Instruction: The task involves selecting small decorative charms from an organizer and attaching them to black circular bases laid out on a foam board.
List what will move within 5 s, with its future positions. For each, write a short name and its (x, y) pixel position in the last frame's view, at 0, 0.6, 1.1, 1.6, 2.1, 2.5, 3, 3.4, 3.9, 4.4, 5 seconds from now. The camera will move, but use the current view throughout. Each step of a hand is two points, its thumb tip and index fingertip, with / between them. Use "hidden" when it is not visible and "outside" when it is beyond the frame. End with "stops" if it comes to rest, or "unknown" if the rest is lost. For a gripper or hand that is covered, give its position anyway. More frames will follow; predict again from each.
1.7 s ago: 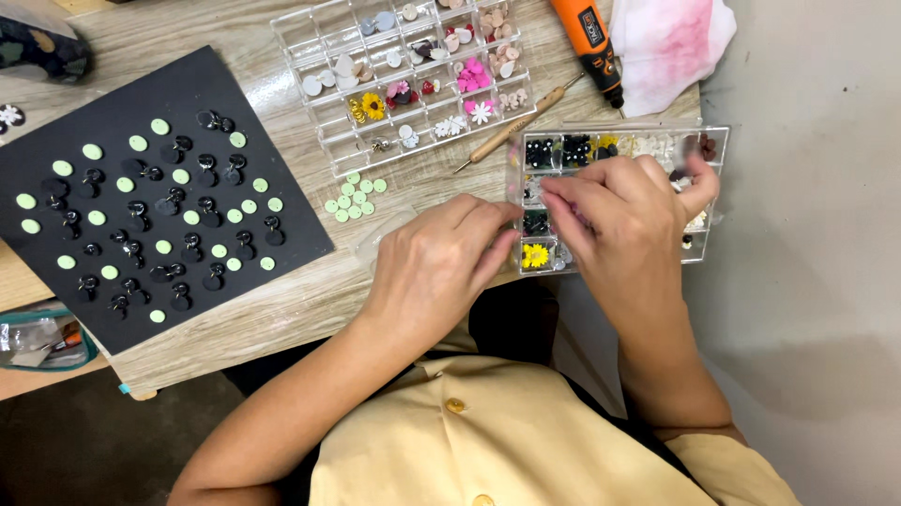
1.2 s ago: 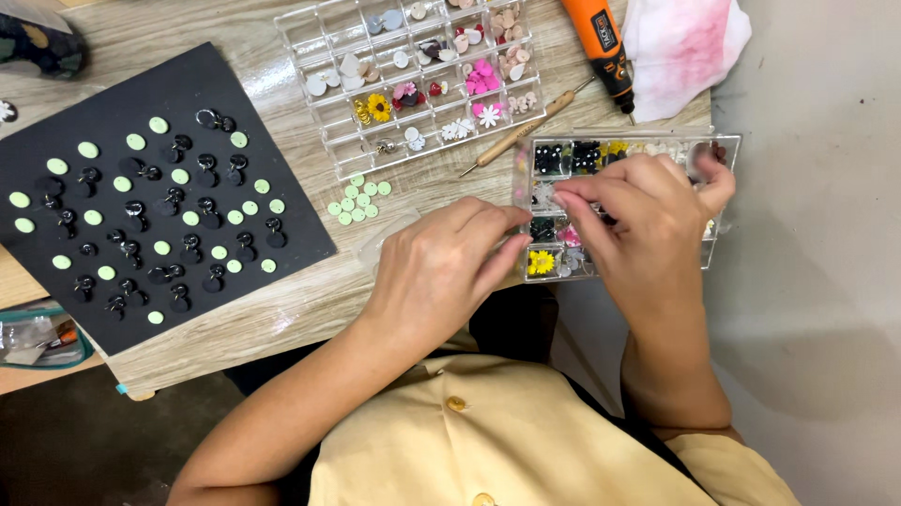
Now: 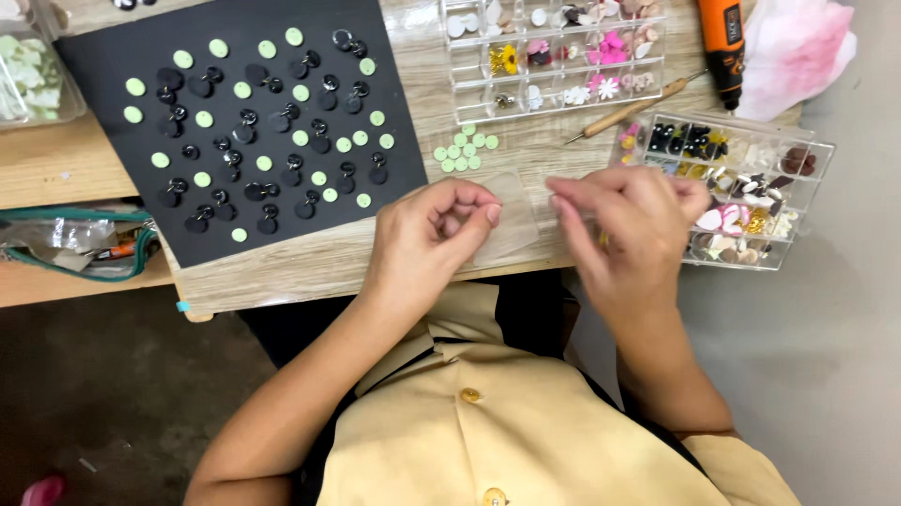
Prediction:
tiny clear earring post: (498, 205) (488, 256) (478, 209) (464, 209) (471, 200) (472, 203) (446, 200) (356, 208) (355, 149) (375, 133) (362, 139)
left hand: (491, 213)/(493, 212) (470, 260)/(469, 252) (433, 260)/(438, 239) (405, 270)/(409, 251) (372, 271)/(383, 257) (343, 276)/(356, 265) (305, 285)/(319, 274) (267, 289)/(281, 278) (212, 287)/(222, 274) (240, 273)/(256, 264) (244, 272)/(255, 262)
right hand: (558, 193)/(551, 183) (484, 260)/(486, 255) (476, 210)/(479, 207) (458, 213)/(467, 210) (466, 199)/(470, 199) (465, 204)/(470, 205) (439, 202)/(439, 202) (341, 217)/(341, 217) (319, 152)/(339, 150) (349, 122)/(355, 131) (336, 130)/(332, 137)

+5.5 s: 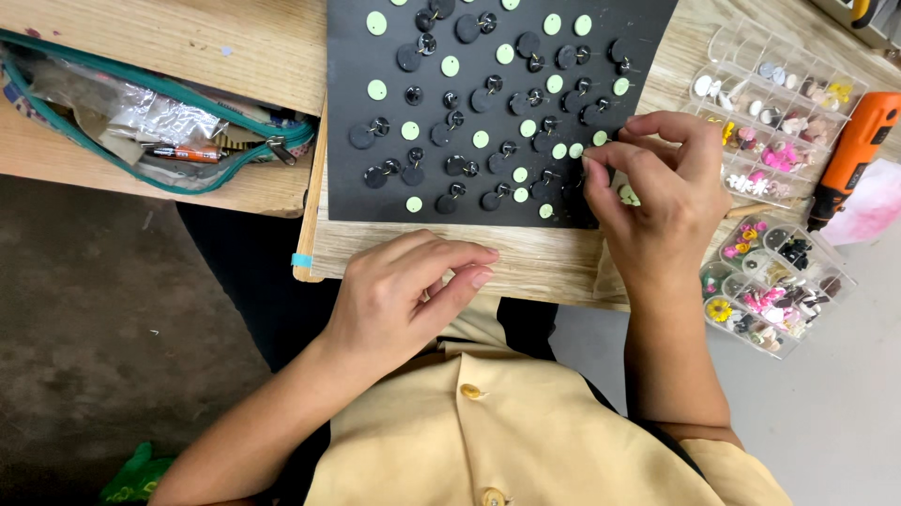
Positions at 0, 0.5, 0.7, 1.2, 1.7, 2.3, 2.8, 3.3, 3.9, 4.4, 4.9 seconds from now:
tiny clear earring post: hidden hidden hidden hidden hidden hidden hidden hidden (676, 284) (708, 301) (630, 290)
left hand: (483, 269)/(490, 259) (484, 270)/(490, 261) (486, 272)/(492, 260) (487, 274)/(493, 262) (487, 276)/(492, 263) (477, 272)/(490, 265) (497, 280)/(506, 274) (652, 307)/(654, 297) (679, 307)/(681, 293) (712, 325)/(737, 314) (637, 308)/(643, 304)
right hand: (599, 148)/(597, 151) (602, 146)/(598, 151) (601, 148)/(597, 151) (597, 146)/(595, 149) (600, 145)/(600, 148) (599, 138)/(601, 144) (652, 144)/(649, 141) (753, 254)/(752, 249) (683, 282)/(686, 291) (720, 302)/(725, 305) (656, 293)/(658, 283)

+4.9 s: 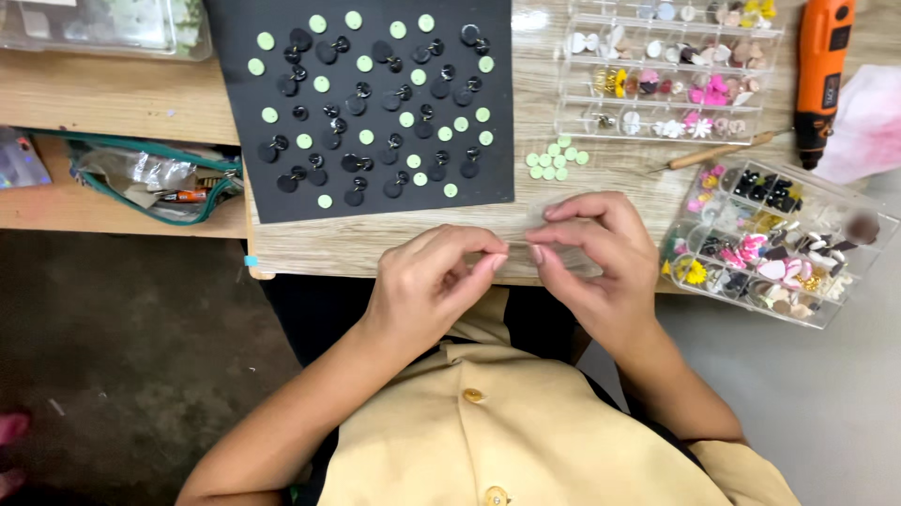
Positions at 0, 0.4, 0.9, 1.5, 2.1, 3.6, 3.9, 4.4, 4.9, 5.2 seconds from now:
tiny clear earring post: (515, 246) (498, 247) (554, 265) (553, 216) (552, 212) (450, 135) stops
left hand: (499, 255)/(502, 251) (474, 257)/(485, 242) (512, 289)/(526, 250) (481, 281)/(494, 264) (476, 281)/(487, 266) (367, 236)/(388, 224) (364, 233)/(381, 220) stops
right hand: (534, 242)/(533, 232) (496, 262)/(495, 259) (555, 267)/(557, 258) (559, 209)/(564, 215) (560, 209)/(562, 210) (441, 121)/(439, 124) (434, 123)/(430, 126) stops

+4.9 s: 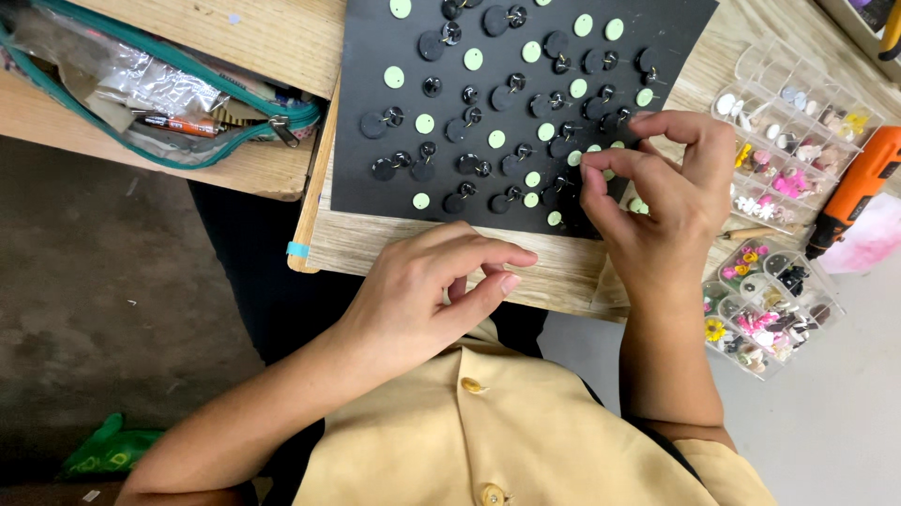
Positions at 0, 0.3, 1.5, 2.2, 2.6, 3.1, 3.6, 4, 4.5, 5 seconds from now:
tiny clear earring post: hidden hidden hidden hidden hidden hidden hidden (814, 307) (842, 323) (734, 309)
left hand: (510, 276)/(530, 264) (508, 276)/(528, 264) (511, 281)/(530, 266) (607, 317)/(629, 297) (766, 351)/(780, 337) (797, 335)/(797, 318) (794, 332)/(801, 316) (797, 338)/(798, 324) (784, 338)/(784, 319) (717, 330)/(738, 289)
right hand: (596, 152)/(592, 158) (596, 152)/(592, 158) (592, 152)/(599, 142) (717, 254)/(724, 252) (795, 331)/(802, 326) (839, 321)/(844, 321) (808, 299)/(817, 310) (821, 306)/(828, 313) (861, 325)/(850, 323) (768, 325)/(760, 316)

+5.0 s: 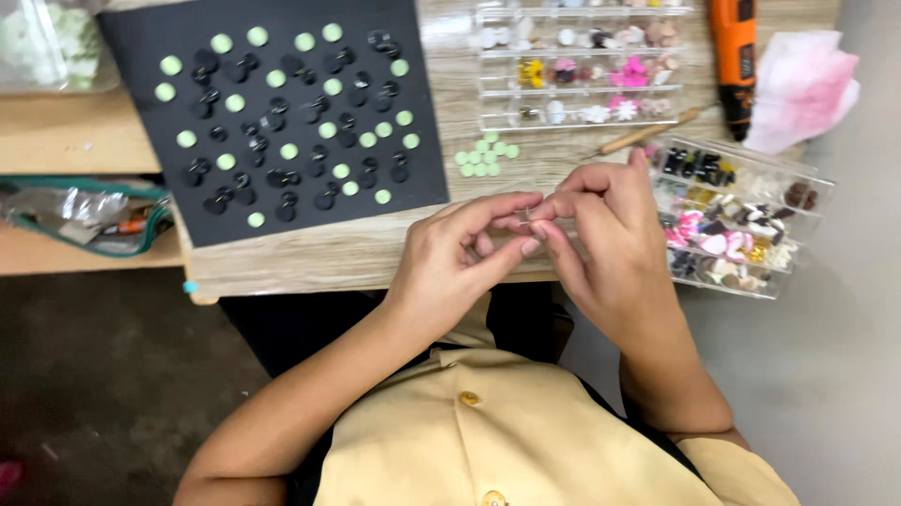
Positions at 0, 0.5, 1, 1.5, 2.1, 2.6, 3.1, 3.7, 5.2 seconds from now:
tiny clear earring post: (525, 218) (423, 233) (424, 229) (422, 225) (398, 244) (499, 213) (479, 208) (477, 207) (334, 175)
left hand: (531, 245)/(534, 197) (408, 244)/(411, 237) (399, 242)/(401, 229) (398, 239)/(399, 233) (376, 249)/(375, 248) (410, 264)/(408, 257) (399, 266)/(400, 261) (382, 262)/(384, 259) (265, 262)/(272, 259)
right hand: (543, 220)/(548, 215) (422, 233)/(432, 228) (430, 226)/(445, 222) (427, 225)/(439, 219) (394, 242)/(407, 240) (500, 213)/(504, 209) (480, 204)/(486, 201) (482, 204)/(484, 202) (318, 174)/(324, 172)

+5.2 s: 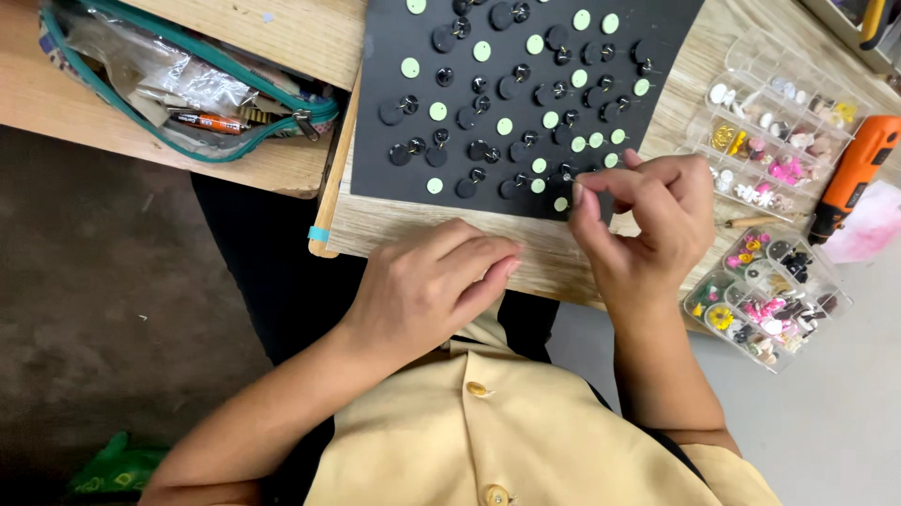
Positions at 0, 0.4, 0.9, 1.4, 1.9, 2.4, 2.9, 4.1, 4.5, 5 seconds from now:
tiny clear earring post: (569, 177) (546, 167) stops
tiny clear earring post: hidden hidden hidden hidden hidden hidden hidden (639, 291) (655, 256) (633, 244)
left hand: (510, 256)/(513, 254) (501, 242)/(505, 241) (500, 243)/(505, 243) (501, 243)/(506, 243) (503, 242)/(505, 243) (502, 245)/(505, 247) (572, 260)/(572, 262) (639, 292)/(638, 288) (637, 288)/(655, 261) (614, 282)/(631, 258)
right hand: (576, 176)/(588, 179) (559, 162)/(559, 159) (556, 163)/(555, 161) (554, 162)/(554, 162) (552, 162)/(553, 160) (560, 165)/(563, 160) (643, 226)/(643, 225) (633, 289)/(640, 284) (659, 255)/(669, 256) (640, 243)/(650, 248)

